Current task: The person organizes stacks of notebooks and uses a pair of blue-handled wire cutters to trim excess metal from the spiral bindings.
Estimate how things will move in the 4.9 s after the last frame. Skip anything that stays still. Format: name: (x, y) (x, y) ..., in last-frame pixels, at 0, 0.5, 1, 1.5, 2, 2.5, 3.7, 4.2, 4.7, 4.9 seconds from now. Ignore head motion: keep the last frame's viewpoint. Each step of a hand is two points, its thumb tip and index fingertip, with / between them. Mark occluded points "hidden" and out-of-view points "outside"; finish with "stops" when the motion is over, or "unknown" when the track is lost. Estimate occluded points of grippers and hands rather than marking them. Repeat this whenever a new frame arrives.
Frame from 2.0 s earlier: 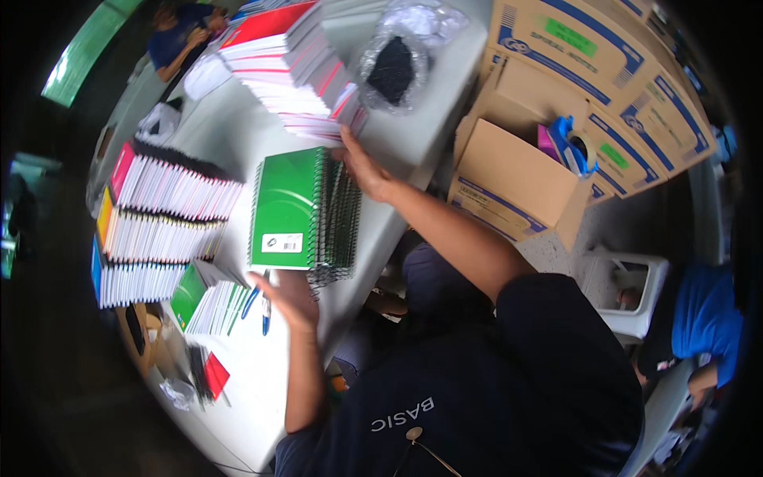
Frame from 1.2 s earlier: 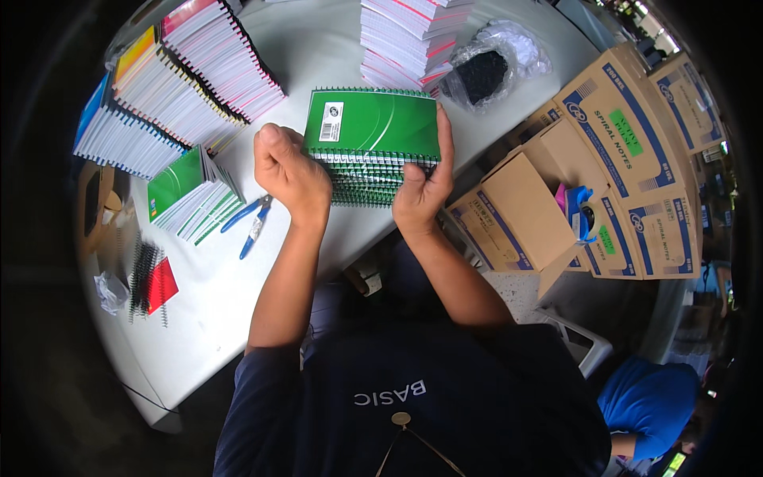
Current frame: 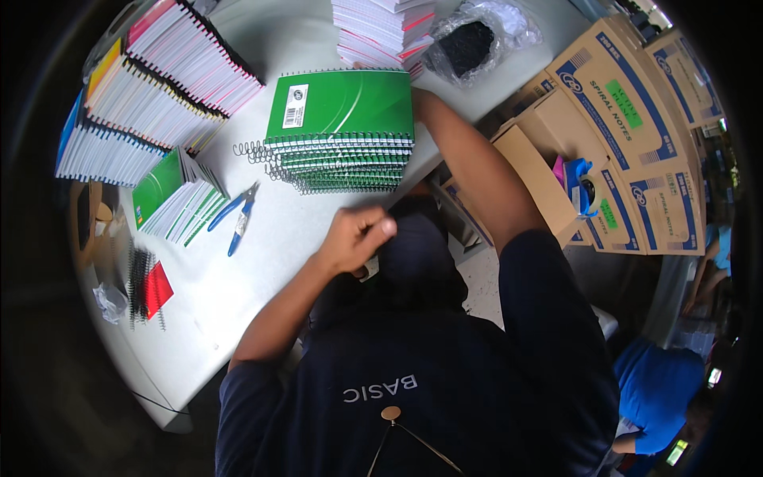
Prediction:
stack of green spiral notebooks with barcode label: (341, 125) (337, 124) (337, 129) (333, 129) (324, 133) stops
blue-handled wire cutters: (240, 213) (240, 213) (240, 213) (240, 213) (236, 212) (298, 232) (331, 221) stops
left hand: (385, 215)/(382, 228) (397, 182)/(396, 200) (364, 183)/(375, 214) (338, 156)/(365, 196) (253, 222)/(227, 206) (288, 227)/(307, 214) (308, 204)/(346, 210) (306, 202)/(342, 210) stops
right hand: (371, 55)/(347, 90) (352, 75)/(342, 105) (369, 62)/(341, 95) (410, 25)/(323, 66) (265, 12)/(244, 4) (285, 191)/(280, 178) (307, 173)/(308, 176) (310, 174)/(307, 177) (312, 167)/(310, 171) (303, 175)/(299, 179)

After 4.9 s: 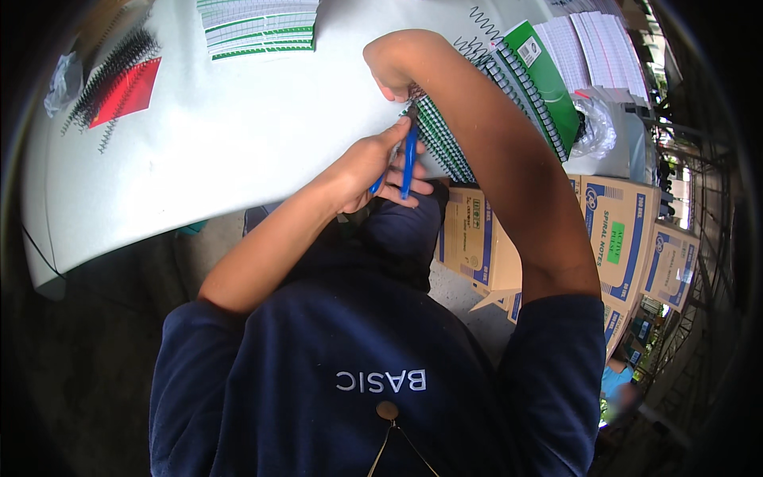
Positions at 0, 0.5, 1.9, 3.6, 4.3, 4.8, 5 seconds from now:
blue-handled wire cutters: (402, 150) (407, 145) (396, 159) (413, 145) (420, 141) (428, 144) (427, 132)
left hand: (402, 118)/(422, 154) (401, 116)/(422, 154) (395, 120)/(419, 154) (407, 109)/(437, 150) (416, 104)/(443, 147) (420, 103)/(448, 146) (397, 96)/(445, 142)
right hand: (410, 96)/(398, 95) (420, 92)/(408, 94) (399, 98)/(393, 88) (428, 90)/(421, 76) (435, 75)/(428, 67) (442, 74)/(430, 68) (440, 71)/(427, 65)

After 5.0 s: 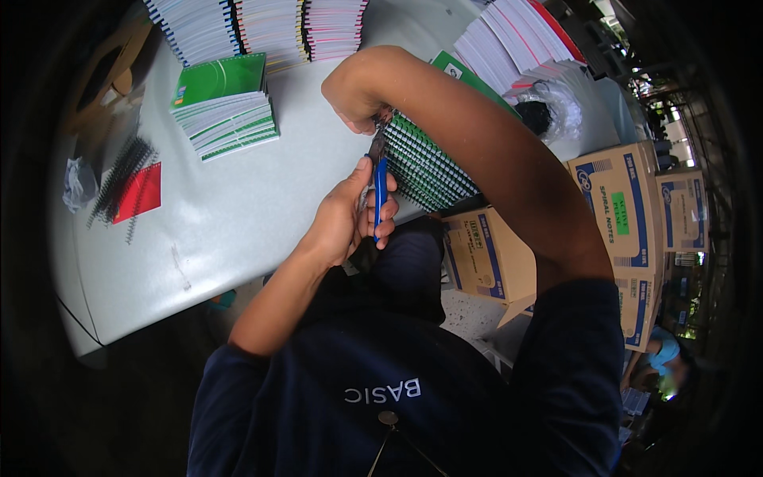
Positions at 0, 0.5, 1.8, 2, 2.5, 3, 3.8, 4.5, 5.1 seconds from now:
blue-handled wire cutters: (376, 181) (381, 181) (399, 178) (392, 175) (391, 170) (411, 167) (402, 166) (289, 191) (400, 175)
bunch of black spiral wire offcuts: hidden hidden (370, 103) (361, 100) (355, 88) (356, 79) (360, 58) hidden hidden
left hand: (345, 159)/(392, 184) (363, 152)/(413, 178) (382, 146)/(424, 175) (364, 146)/(419, 173) (358, 144)/(415, 170) (390, 133)/(438, 162) (373, 137)/(428, 166) (272, 170)/(306, 176) (364, 142)/(435, 172)
right hand: (378, 123)/(369, 121) (381, 120)/(371, 120) (384, 123)/(382, 118) (374, 122)/(374, 111) (357, 113)/(355, 104) (342, 98)/(341, 95) (333, 66)/(333, 67) (577, 104)/(566, 105) (433, 137)/(418, 105)

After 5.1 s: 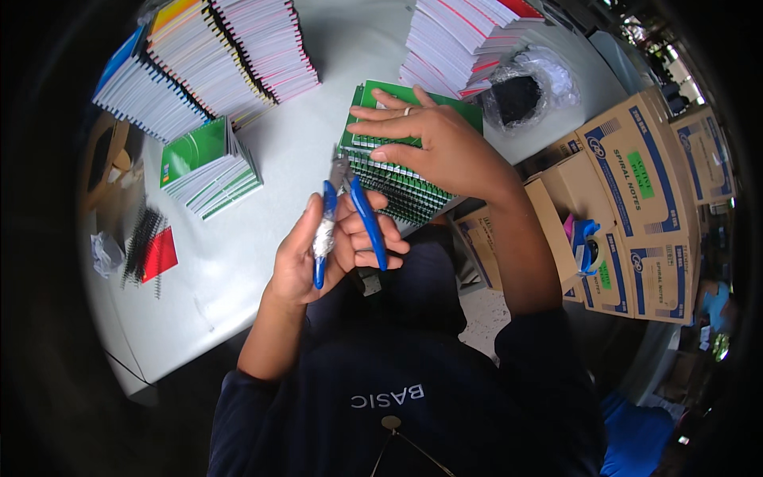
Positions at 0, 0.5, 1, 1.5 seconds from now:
blue-handled wire cutters: (345, 212) (346, 184) (333, 216) (309, 215)
left hand: (302, 191)/(383, 197) (357, 194)/(339, 200) (311, 196)/(366, 215) (286, 201)/(335, 209)
right hand: (376, 160)/(354, 132) (380, 181)/(350, 131) (388, 177)/(352, 137) (419, 167)/(426, 85)

